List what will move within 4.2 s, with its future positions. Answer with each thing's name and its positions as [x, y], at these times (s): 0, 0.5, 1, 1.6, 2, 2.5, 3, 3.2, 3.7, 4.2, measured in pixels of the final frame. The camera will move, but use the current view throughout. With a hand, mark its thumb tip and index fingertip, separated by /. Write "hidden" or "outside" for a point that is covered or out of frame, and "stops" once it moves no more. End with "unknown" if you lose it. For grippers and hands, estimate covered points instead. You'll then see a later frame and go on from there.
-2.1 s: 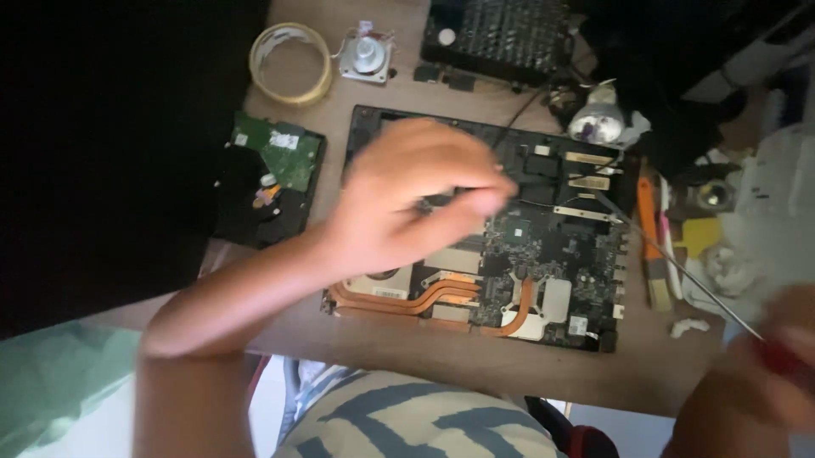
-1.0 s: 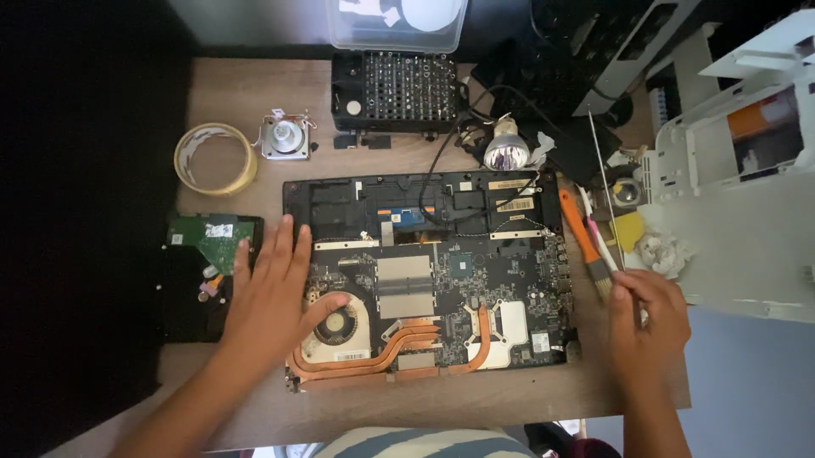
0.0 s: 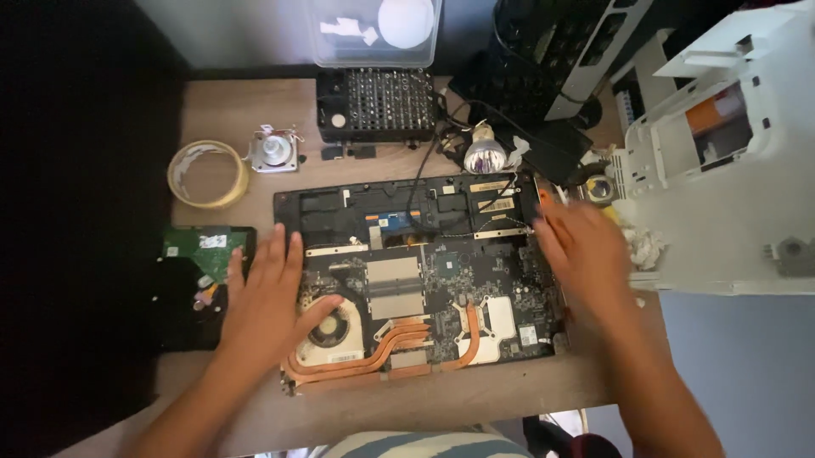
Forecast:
silver reflector projector lamp: [484, 154] [484, 154] [491, 151] [473, 198] [458, 245] [387, 214] [372, 211] [371, 213] [371, 215] [392, 272]
left hand: [339, 301]/[296, 235] [337, 300]/[295, 236] [337, 299]/[295, 237] [442, 268]/[423, 179] [449, 249]/[455, 215] [413, 250]/[414, 221] [367, 211]/[395, 210] [365, 212]/[392, 211] [370, 222]/[391, 210] [415, 259]/[400, 238]
right hand: [539, 224]/[543, 212] [508, 161]/[491, 137] [519, 156]/[501, 133] [503, 192]/[482, 173] [485, 241]/[459, 216] [452, 234]/[438, 208] [427, 264]/[419, 249] [418, 282]/[414, 261] [424, 257]/[419, 249] [429, 250]/[419, 240]

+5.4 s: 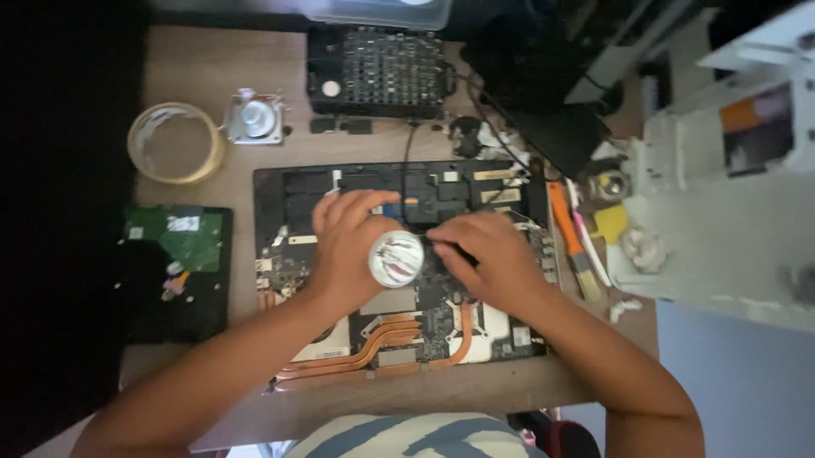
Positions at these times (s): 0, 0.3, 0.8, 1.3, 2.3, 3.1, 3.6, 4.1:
orange-handled paintbrush: [569, 238] [565, 226] [559, 209] [593, 217] [470, 242] [444, 236] [447, 251] [441, 264]
right hand: [439, 243]/[431, 233] [553, 203]/[548, 188] [566, 237]/[577, 199] [594, 250]/[604, 195] [466, 246]/[451, 235] [442, 240]/[440, 235] [443, 253]/[440, 239] [441, 269]/[436, 254]

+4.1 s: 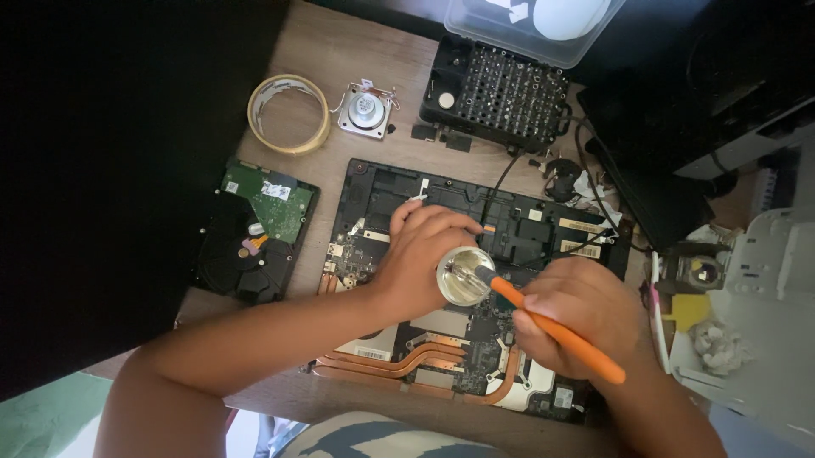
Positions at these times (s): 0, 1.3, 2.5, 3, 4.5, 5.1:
silver reflector projector lamp: [465, 276] [466, 279] [431, 261] [458, 271] [469, 264] [468, 261]
orange-handled paintbrush: [537, 314] [539, 319] [568, 266] [489, 268] [549, 257] [541, 280]
left hand: [473, 275]/[474, 257] [472, 283]/[476, 259] [481, 274]/[461, 231] [474, 275]/[465, 236] [480, 289]/[479, 231] [478, 291]/[476, 232]
right hand: [523, 314]/[526, 300] [521, 320]/[525, 307] [544, 258]/[527, 263] [440, 298]/[473, 231] [494, 261]/[507, 236] [489, 272]/[500, 251]

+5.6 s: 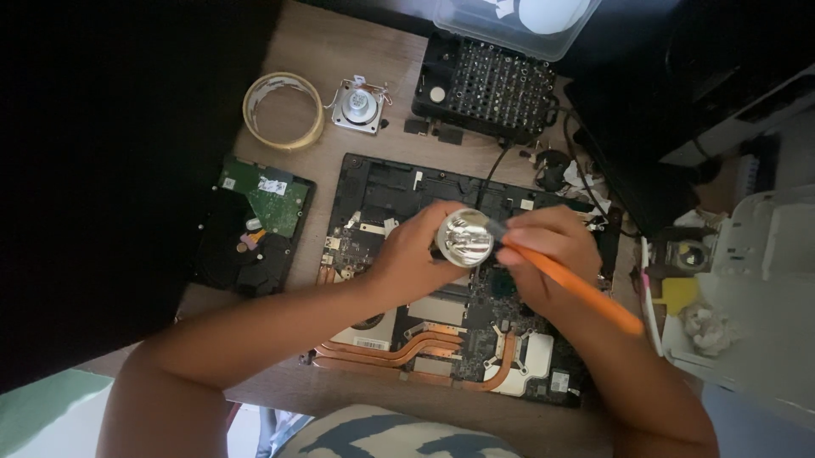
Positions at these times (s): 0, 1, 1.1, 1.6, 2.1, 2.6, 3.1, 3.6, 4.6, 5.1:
orange-handled paintbrush: [548, 265] [543, 260] [539, 260] [537, 262] [572, 267] [532, 256] [555, 260] [560, 256] [582, 254] [563, 259]
right hand: [501, 249]/[506, 238] [493, 246]/[494, 228] [492, 245]/[491, 228] [488, 246]/[490, 229] [516, 249]/[518, 236] [490, 246]/[489, 229] [505, 245]/[503, 227] [520, 243]/[518, 224] [523, 242]/[529, 221] [507, 247]/[504, 235]

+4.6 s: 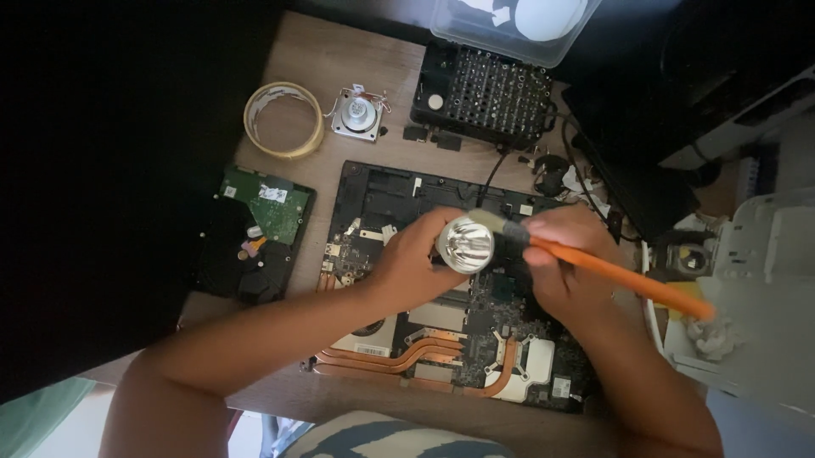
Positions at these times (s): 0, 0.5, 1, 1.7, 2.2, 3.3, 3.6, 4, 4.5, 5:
silver reflector projector lamp: [466, 244] [466, 247] [466, 254] [467, 245] [465, 242] [465, 248] [465, 246] [465, 247] [468, 255] [471, 262]
orange-handled paintbrush: [579, 258] [560, 264] [537, 282] [573, 284] [540, 271] [540, 272] [547, 291] [583, 283] [544, 268] [620, 295]
left hand: [473, 262]/[464, 212] [473, 266]/[470, 215] [472, 272]/[473, 220] [471, 267]/[470, 215] [472, 262]/[467, 210] [472, 268]/[468, 218] [472, 268]/[469, 217] [472, 267]/[468, 219] [474, 278]/[476, 227] [471, 281]/[479, 231]
right hand: [521, 247]/[527, 226] [505, 252]/[501, 241] [481, 273]/[480, 250] [518, 271]/[515, 253] [499, 260]/[497, 236] [487, 261]/[495, 260] [509, 277]/[516, 255] [526, 282]/[518, 264] [489, 258]/[493, 244] [553, 285]/[554, 266]

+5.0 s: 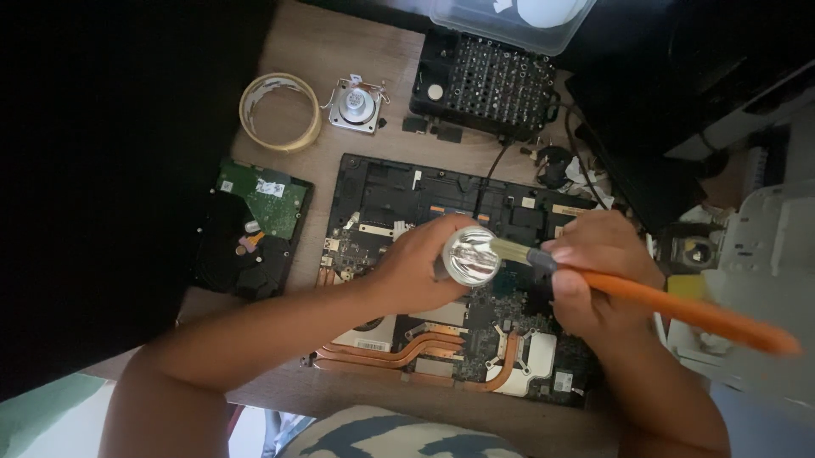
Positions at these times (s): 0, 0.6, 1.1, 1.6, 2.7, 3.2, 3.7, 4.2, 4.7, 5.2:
orange-handled paintbrush: [624, 289] [541, 262] [588, 283] [553, 260] hidden hidden hidden [678, 398] [576, 351] [585, 333]
right hand: [555, 279]/[556, 259] [491, 253]/[496, 236] [538, 282]/[550, 255] [494, 258]/[492, 247] outside unknown

